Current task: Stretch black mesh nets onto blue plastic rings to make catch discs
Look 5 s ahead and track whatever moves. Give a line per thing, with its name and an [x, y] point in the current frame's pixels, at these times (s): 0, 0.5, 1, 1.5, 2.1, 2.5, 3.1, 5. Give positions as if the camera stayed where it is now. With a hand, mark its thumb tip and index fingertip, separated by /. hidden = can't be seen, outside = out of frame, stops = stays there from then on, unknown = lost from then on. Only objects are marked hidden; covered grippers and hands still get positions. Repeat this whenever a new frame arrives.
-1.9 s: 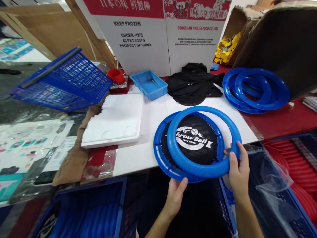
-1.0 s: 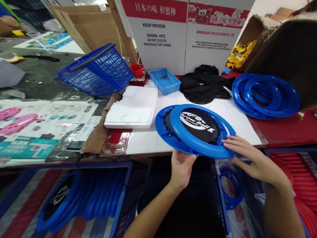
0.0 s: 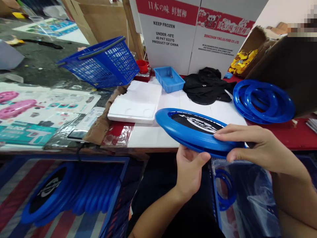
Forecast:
blue ring with black Throw Ball mesh: [196, 132] [200, 130] [202, 132] [205, 133] [203, 133] [200, 132] [194, 135] hidden
blue plastic cover ring: [199, 130] [202, 129] [204, 130] [206, 132] [204, 132] [200, 132] [194, 135] hidden
left hand: [210, 151]/[198, 133] [210, 152]/[198, 137] [216, 153]/[201, 135] [220, 154]/[203, 133] [217, 154]/[202, 134] [194, 147]/[194, 143] [187, 155]/[183, 150] unknown
right hand: [224, 161]/[215, 136] [221, 164]/[214, 141] [223, 163]/[216, 141] [229, 165]/[221, 142] [227, 167]/[216, 147] [212, 162]/[198, 154] [219, 159]/[220, 151] [244, 159]/[279, 145]

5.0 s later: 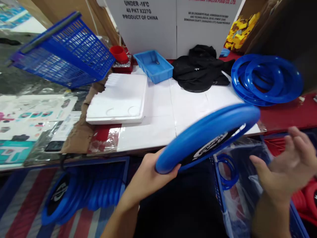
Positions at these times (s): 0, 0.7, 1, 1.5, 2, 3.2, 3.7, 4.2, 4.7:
blue ring with black Throw Ball mesh: hidden [191, 173] [190, 176] [185, 169] [197, 169] [195, 168] [200, 175] [202, 179] [201, 183]
blue plastic cover ring: hidden [191, 177] [190, 180] [185, 174] [197, 170] [195, 171] [200, 176] [202, 179] [201, 183]
right hand: [245, 153]/[289, 135] [215, 189]/[205, 171] [211, 189]/[203, 172] [227, 170]/[218, 158] [216, 174]/[206, 162] [229, 171]/[221, 158] [217, 179]/[214, 171] [220, 192]/[212, 174] [212, 195]/[208, 182]

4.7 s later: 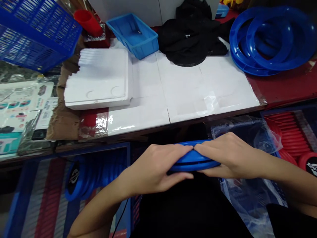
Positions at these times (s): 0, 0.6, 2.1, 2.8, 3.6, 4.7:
blue ring with black Throw Ball mesh: [192, 157] [184, 146] [192, 144] [180, 149] [181, 150] [193, 147]
blue plastic cover ring: [192, 157] [184, 151] [192, 147] [180, 153] [181, 153] [193, 147]
left hand: [187, 172]/[192, 150] [162, 169]/[170, 149] [175, 163]/[182, 136] [169, 169]/[173, 146] [175, 167]/[180, 148] [194, 159]/[198, 137]
right hand: [203, 167]/[200, 156] [208, 159]/[200, 141] [211, 156]/[204, 139] [195, 164]/[190, 146] [192, 163]/[185, 149] [199, 154]/[194, 140]

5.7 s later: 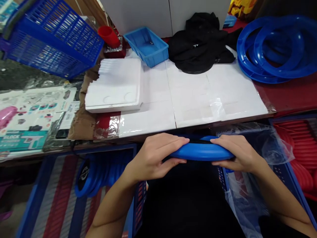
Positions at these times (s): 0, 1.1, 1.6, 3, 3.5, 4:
blue ring with black Throw Ball mesh: [198, 148] [198, 148] [198, 144] [193, 148] stops
blue plastic cover ring: [198, 151] [198, 150] [198, 145] [193, 150] stops
left hand: [185, 160]/[192, 141] [192, 160]/[197, 143] [175, 152]/[177, 134] [181, 159]/[184, 143] [174, 164]/[178, 141] [181, 157]/[184, 143]
right hand: [213, 159]/[211, 141] [208, 159]/[206, 145] [219, 153]/[214, 139] [206, 162]/[204, 138] [204, 161]/[201, 144] [202, 158]/[200, 144]

